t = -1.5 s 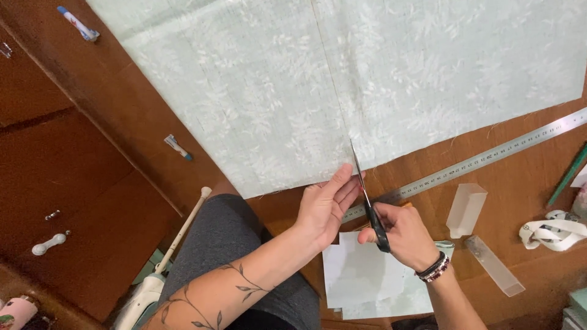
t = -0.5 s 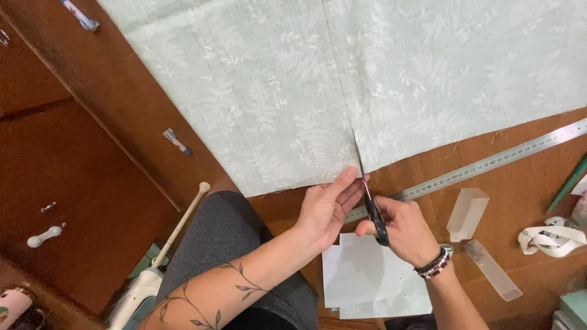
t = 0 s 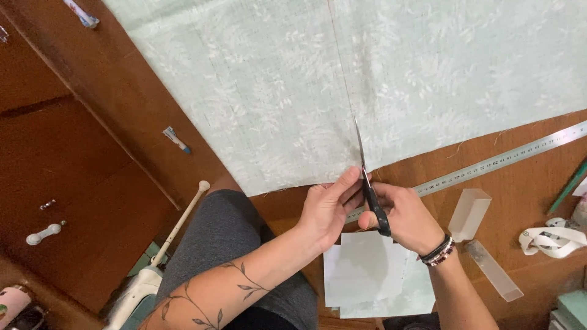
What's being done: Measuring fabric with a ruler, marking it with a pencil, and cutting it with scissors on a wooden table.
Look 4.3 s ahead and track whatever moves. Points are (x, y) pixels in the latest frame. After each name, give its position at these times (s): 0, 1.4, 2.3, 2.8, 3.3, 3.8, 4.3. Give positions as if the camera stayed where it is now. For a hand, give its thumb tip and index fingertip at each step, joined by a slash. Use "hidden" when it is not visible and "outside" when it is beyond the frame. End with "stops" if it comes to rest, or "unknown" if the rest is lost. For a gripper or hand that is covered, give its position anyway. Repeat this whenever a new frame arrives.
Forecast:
black-handled scissors: (367, 183) (366, 169) (364, 155) (364, 151) (364, 143) (362, 131) (361, 122)
left hand: (358, 170)/(362, 177) (354, 171)/(349, 187) (347, 177)/(343, 186) (348, 179)/(343, 190) stops
right hand: (348, 217)/(369, 215) (342, 197)/(364, 205) (348, 193)/(368, 195) (347, 189)/(367, 193) (347, 180)/(366, 187) (345, 171)/(367, 172) (342, 166)/(364, 169)

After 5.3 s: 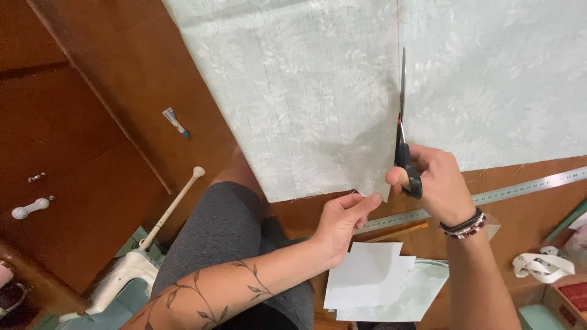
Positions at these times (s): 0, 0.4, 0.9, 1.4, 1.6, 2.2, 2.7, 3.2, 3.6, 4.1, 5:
black-handled scissors: (401, 130) (402, 128) (400, 124) (402, 118) (403, 119) (404, 106) (404, 90) (406, 72) (404, 72) (404, 56) (404, 36)
green leaf-print fabric: (376, 89) (375, 88) (375, 87) (375, 87) (375, 86) (374, 82) (375, 79) (374, 75) (370, 73) stops
left hand: (379, 197)/(371, 207) (378, 196)/(371, 206) (378, 195)/(371, 207) (376, 196)/(370, 206) (377, 197)/(369, 208) (380, 197)/(361, 216) (380, 197)/(370, 211) stops
right hand: (376, 173)/(396, 181) (384, 174)/(401, 174) (377, 169)/(398, 179) (380, 163)/(400, 171) (378, 162)/(400, 176) (382, 149)/(406, 167) (381, 137)/(404, 154) (382, 121)/(402, 141) (380, 119)/(407, 143) (380, 100)/(405, 130) (385, 79)/(406, 116)

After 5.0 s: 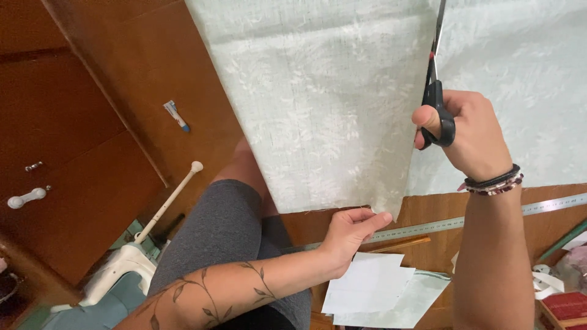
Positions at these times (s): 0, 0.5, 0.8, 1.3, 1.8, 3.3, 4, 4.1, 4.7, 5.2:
black-handled scissors: (432, 66) (429, 151) (442, 220) (445, 214) (457, 231) stops
green leaf-print fabric: (391, 96) (397, 88) (437, 60) outside outside outside outside outside outside outside
left hand: (390, 216)/(380, 227) (380, 216)/(376, 223) (346, 188)/(339, 197) (367, 186)/(377, 178) (404, 63)/(455, 44) (553, 68)/outside (517, 36)/(578, 29) (516, 34)/(577, 29) (511, 32)/(570, 30) (524, 28)/(573, 29)
right hand: (413, 109)/(426, 142) (436, 206)/(407, 211) (407, 222)/(413, 244) (417, 230)/(422, 235) (433, 182)/(444, 211) (491, 89)/(490, 89) (547, 81)/(577, 87) (553, 80)/(580, 88) (534, 54)/(565, 36) (471, 18)/(540, 30)

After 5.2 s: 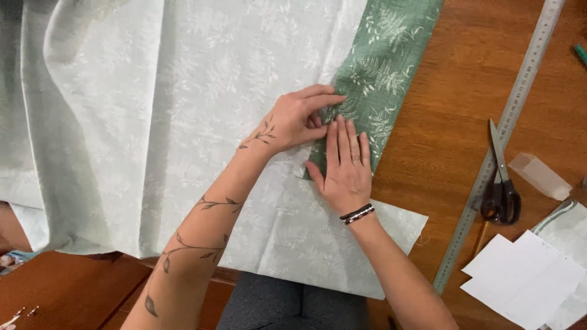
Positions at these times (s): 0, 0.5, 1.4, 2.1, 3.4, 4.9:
green leaf-print fabric: (209, 138) (204, 133) (208, 126) (208, 129) (201, 127) (216, 124)
long steel ruler: (497, 145) (497, 145) (497, 145) (497, 145) (497, 145) (480, 165)
left hand: (325, 125)/(340, 99) (361, 27)/outside (425, 68)/(428, 5) (362, 226)/(360, 187) (367, 223)/(356, 179) (372, 148)/(401, 80)
right hand: (303, 160)/(330, 123) (304, 162)/(328, 124) (304, 161)/(327, 128) (407, 146)/(401, 122) (379, 89)/(347, 32) (500, 187)/(511, 179)

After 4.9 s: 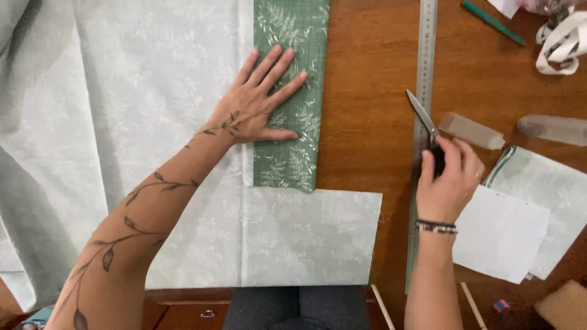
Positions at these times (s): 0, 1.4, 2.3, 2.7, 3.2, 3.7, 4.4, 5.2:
long steel ruler: (423, 133) hidden (431, 25) (427, 25) (426, 28) (426, 29) (425, 29) (440, 21)
left hand: (299, 142)/(307, 74) (315, 99)/(302, 54) (302, 67)/(296, 40) (300, 64)/(289, 19) (303, 65)/(290, 22) (314, 68)/(290, 22) (314, 68)/(291, 23) (300, 57)/(270, 17)

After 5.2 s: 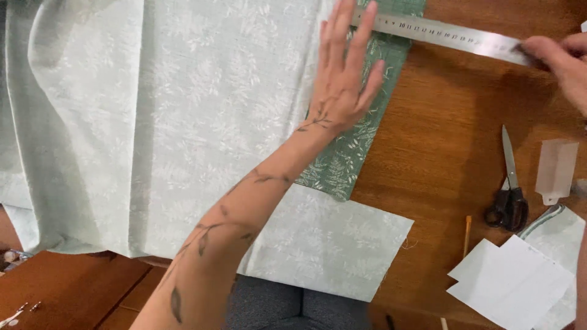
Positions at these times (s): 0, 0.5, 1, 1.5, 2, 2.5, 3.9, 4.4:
long steel ruler: (527, 53) (467, 217) (446, 209) (439, 211) (436, 208) stops
left hand: (382, 59)/(371, 10) (283, 163)/(291, 142) (304, 154)/(318, 153) (356, 222)/(346, 174) (354, 214)/(339, 162) (355, 211)/(340, 162) (358, 217)/(349, 168) (358, 216)/(349, 168)
right hand: (526, 38)/(554, 71) (456, 211)/(483, 225) (434, 201)/(459, 216) (428, 203)/(451, 218) (425, 201)/(454, 224) (422, 199)/(449, 222) (425, 200)/(450, 217) (424, 199)/(451, 222)

